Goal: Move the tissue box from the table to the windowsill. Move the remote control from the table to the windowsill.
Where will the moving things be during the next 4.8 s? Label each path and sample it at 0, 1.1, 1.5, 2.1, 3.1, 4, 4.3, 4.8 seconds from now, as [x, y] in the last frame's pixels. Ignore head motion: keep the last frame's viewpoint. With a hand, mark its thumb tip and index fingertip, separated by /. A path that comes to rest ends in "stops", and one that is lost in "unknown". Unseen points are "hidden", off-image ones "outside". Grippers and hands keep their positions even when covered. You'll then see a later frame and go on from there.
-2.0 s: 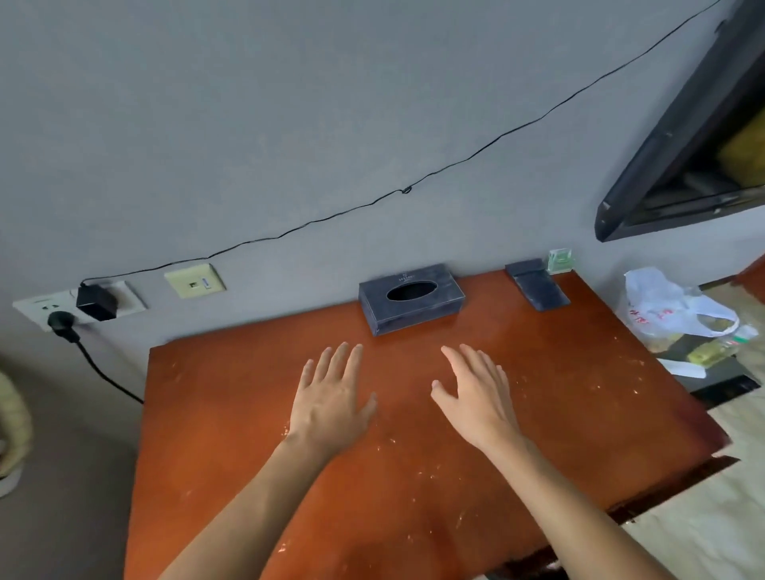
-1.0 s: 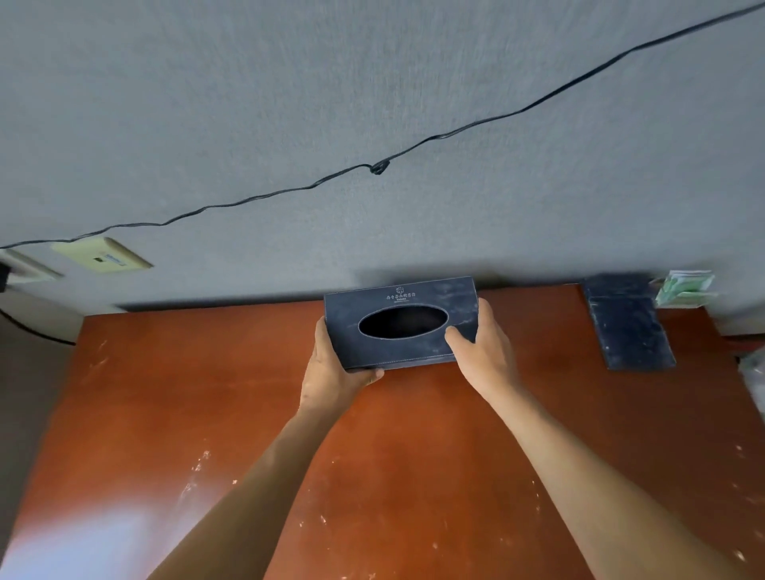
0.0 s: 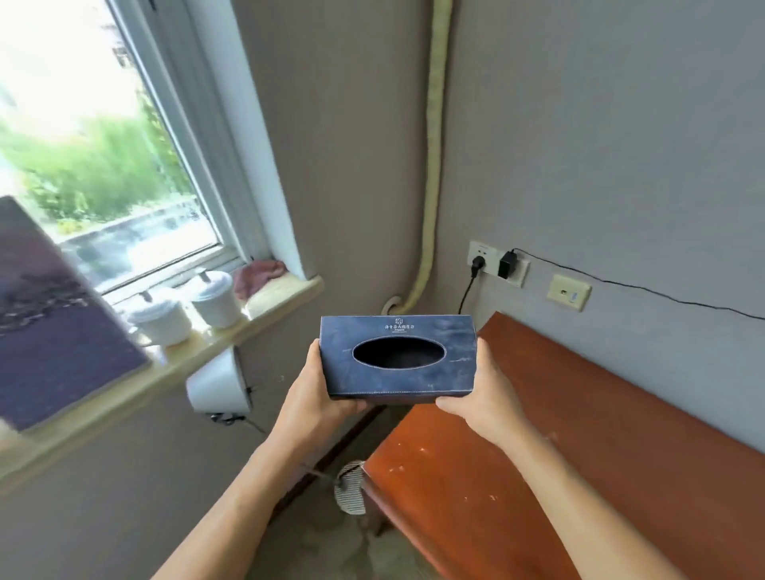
dark blue tissue box: [398, 356] outside hidden hidden hidden hidden hidden hidden
left hand: [369, 402]/[345, 341] outside unknown
right hand: [433, 403]/[470, 337] outside outside unknown

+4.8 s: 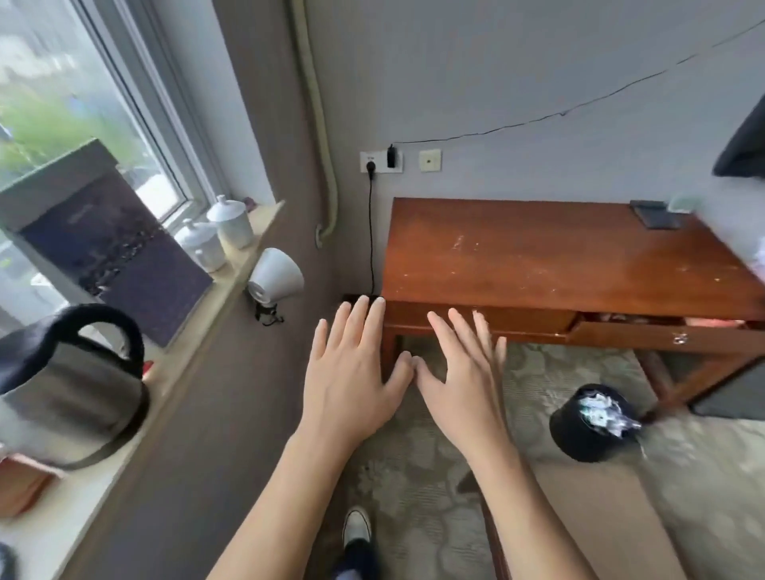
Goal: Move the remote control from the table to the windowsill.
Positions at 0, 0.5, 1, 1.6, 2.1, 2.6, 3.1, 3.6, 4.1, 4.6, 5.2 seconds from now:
flat dark blue leather holder: [654, 214] [654, 214] [654, 214] [654, 214] [654, 214] [646, 212] [622, 191] [538, 176] [420, 205] [267, 313] [171, 523]
left hand: [404, 351]/[376, 299] [452, 256]/[443, 222] [524, 220]/[526, 192] [641, 202]/[635, 187] [644, 217]/[638, 214] [634, 221]/[625, 226] [614, 196]/[606, 200] [536, 181]/[527, 182] [415, 222]/[411, 218] [261, 342]/[249, 341] [183, 575]/outside
right hand: [416, 354]/[431, 311] [468, 268]/[489, 242] [535, 237]/[559, 216] [653, 214]/[667, 203] [665, 209]/[676, 210] [645, 223]/[662, 224] [632, 205]/[631, 201] [550, 180]/[544, 174] [431, 207]/[421, 201] [276, 301]/[262, 299] [185, 486]/[152, 499]

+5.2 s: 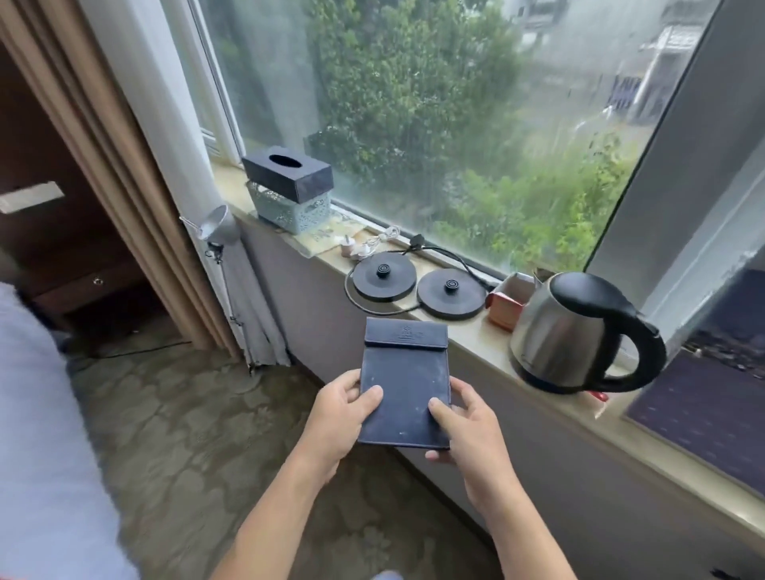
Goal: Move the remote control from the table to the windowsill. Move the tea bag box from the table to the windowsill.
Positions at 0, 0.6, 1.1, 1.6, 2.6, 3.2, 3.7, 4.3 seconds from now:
flat dark blue leather holder: [404, 381] [294, 235] [287, 154] [296, 160] hidden hidden hidden hidden
left hand: [380, 387]/[383, 377] [282, 245]/[286, 236] [276, 161]/[280, 157] [285, 165]/[288, 167] [442, 331]/[481, 297] outside unknown
right hand: [433, 398]/[435, 377] [315, 252]/[316, 239] [302, 170]/[306, 168] [310, 171]/[309, 174] [454, 343]/[500, 332] unknown

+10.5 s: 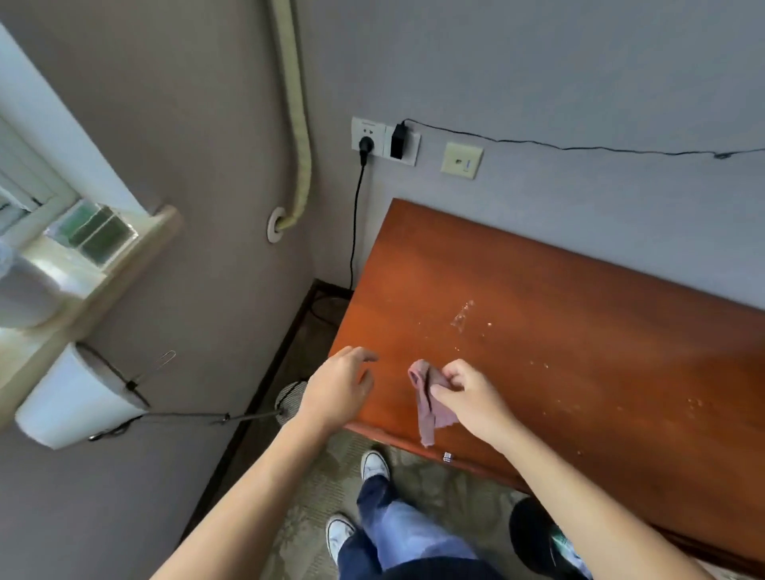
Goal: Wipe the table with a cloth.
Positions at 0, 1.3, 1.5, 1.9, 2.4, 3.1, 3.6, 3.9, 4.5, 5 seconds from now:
pink cloth: [429, 398] [416, 333] [423, 359] [456, 309] [510, 353] [457, 328] [356, 356] [460, 389] [320, 369] [415, 342]
left hand: [366, 374]/[374, 360] [380, 347]/[376, 316] [375, 346]/[375, 319] [372, 347]/[375, 319] [366, 344]/[370, 319] [362, 348]/[364, 324] [360, 330]/[365, 321] [375, 330]/[383, 316] [374, 343]/[383, 321] [378, 354]/[378, 326]
right hand: [433, 386]/[437, 382] [420, 345]/[422, 336] [425, 366]/[428, 370] [452, 317]/[455, 325] [505, 350]/[507, 360] [452, 331]/[466, 348] [347, 365]/[347, 363] [459, 401]/[457, 391] [329, 386]/[324, 367] [420, 361]/[420, 351]

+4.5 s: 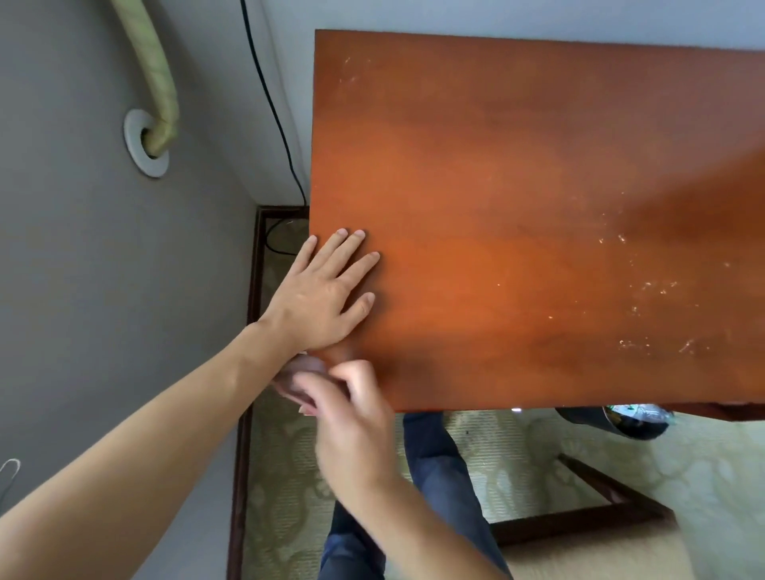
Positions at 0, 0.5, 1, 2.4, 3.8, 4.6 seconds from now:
pink cloth: [301, 377] [431, 270] [674, 272] [442, 64] [522, 254] [483, 217]
left hand: [370, 293]/[370, 252] [381, 307]/[366, 263] [399, 296]/[384, 251] [356, 309]/[325, 278] [344, 315]/[346, 278] [449, 259]/[438, 218]
right hand: [326, 392]/[306, 371] [446, 297]/[441, 280] [678, 292]/[679, 279] [447, 57]/[450, 65] [536, 270]/[540, 249] [495, 190]/[523, 160]

